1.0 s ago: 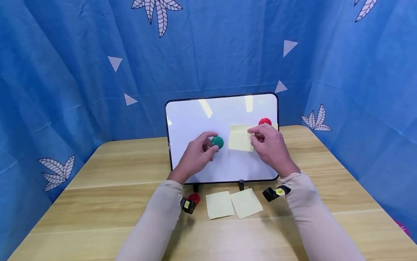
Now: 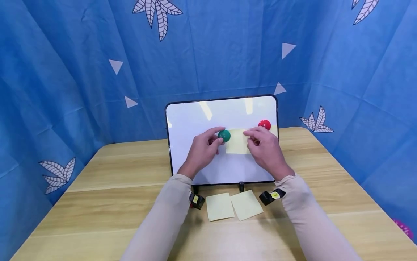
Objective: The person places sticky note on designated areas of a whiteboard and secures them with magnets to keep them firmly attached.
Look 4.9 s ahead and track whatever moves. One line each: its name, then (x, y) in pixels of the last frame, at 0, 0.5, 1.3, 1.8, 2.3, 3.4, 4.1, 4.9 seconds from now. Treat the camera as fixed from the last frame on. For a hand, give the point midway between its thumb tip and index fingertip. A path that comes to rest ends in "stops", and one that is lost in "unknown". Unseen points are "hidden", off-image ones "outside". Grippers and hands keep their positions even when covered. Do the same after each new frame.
green round magnet: (224, 136) (231, 133) (237, 130) stops
left hand: (222, 133) (228, 131) (236, 129) (236, 129) (235, 129) (210, 159) (202, 175) (190, 187)
right hand: (243, 137) (244, 137) (244, 138) (245, 139) (246, 140) (243, 150) (245, 170) (247, 183)

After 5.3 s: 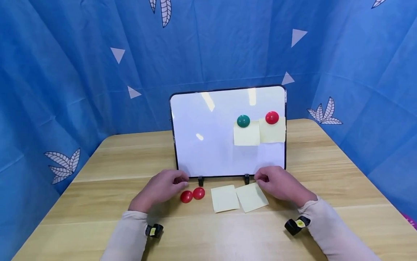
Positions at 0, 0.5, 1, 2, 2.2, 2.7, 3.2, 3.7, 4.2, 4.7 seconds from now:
yellow sticky note: (251, 197) (252, 197) (250, 198) (250, 189) (249, 186) (249, 186) stops
left hand: (185, 185) (185, 191) stops
right hand: (254, 182) (256, 188) (257, 191) (257, 179) (254, 179) stops

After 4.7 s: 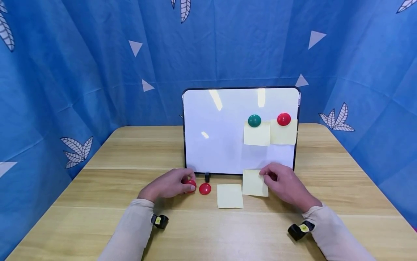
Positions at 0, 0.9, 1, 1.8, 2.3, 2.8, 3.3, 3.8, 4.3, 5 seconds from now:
yellow sticky note: (255, 183) (254, 180) (254, 180) (252, 179) (251, 178) (246, 162) (241, 148) (237, 139) (234, 134) (234, 135)
red round magnet: (190, 186) (192, 179) (193, 179) (196, 180) (199, 181) (199, 182) (200, 179) (200, 167) (205, 152) (210, 136)
left hand: (191, 188) (195, 180) (195, 179) (199, 179) (201, 180) (201, 181) (202, 178) (201, 167) (206, 150) (210, 134)
right hand: (259, 177) (260, 174) (260, 174) (259, 174) (258, 172) (254, 156) (249, 141) (244, 133) (241, 132) (238, 131)

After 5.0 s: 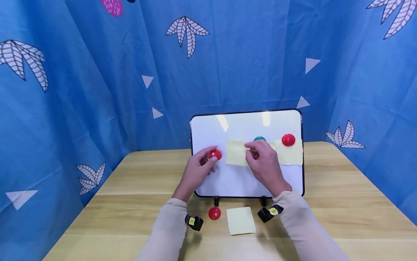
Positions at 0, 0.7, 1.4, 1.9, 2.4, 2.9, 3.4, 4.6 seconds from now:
red round magnet: (216, 155) (226, 145) (234, 142) stops
left hand: (215, 153) (224, 144) (232, 141) (235, 141) (234, 142) (233, 142) (229, 150) (224, 180)
right hand: (243, 149) (241, 150) (241, 150) (240, 150) (240, 151) (241, 152) (241, 155) (237, 183)

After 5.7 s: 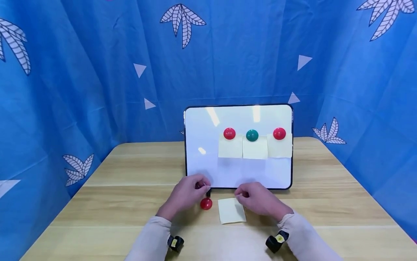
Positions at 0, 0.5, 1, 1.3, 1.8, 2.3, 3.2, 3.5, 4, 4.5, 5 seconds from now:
yellow sticky note: (231, 210) (231, 210) (231, 209) (232, 209) (234, 209) (236, 210) (229, 204) (231, 206) (231, 205) (230, 204) (230, 200)
left hand: (208, 189) (205, 195) (204, 199) (204, 200) (205, 204) stops

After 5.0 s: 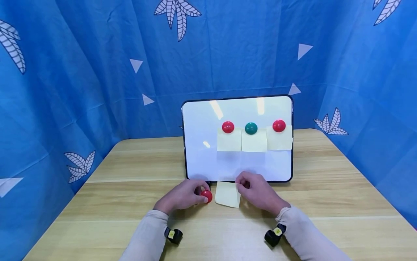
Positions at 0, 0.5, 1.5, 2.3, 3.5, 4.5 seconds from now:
yellow sticky note: (228, 194) (229, 189) (231, 169) (239, 162) (240, 165) (241, 167)
red round magnet: (207, 196) (208, 188) (209, 176) (212, 165) (221, 153) (234, 154)
left hand: (206, 198) (208, 190) (209, 177) (213, 168) (220, 152) (233, 153)
right hand: (235, 187) (236, 183) (240, 163) (245, 154) (245, 158) (243, 159)

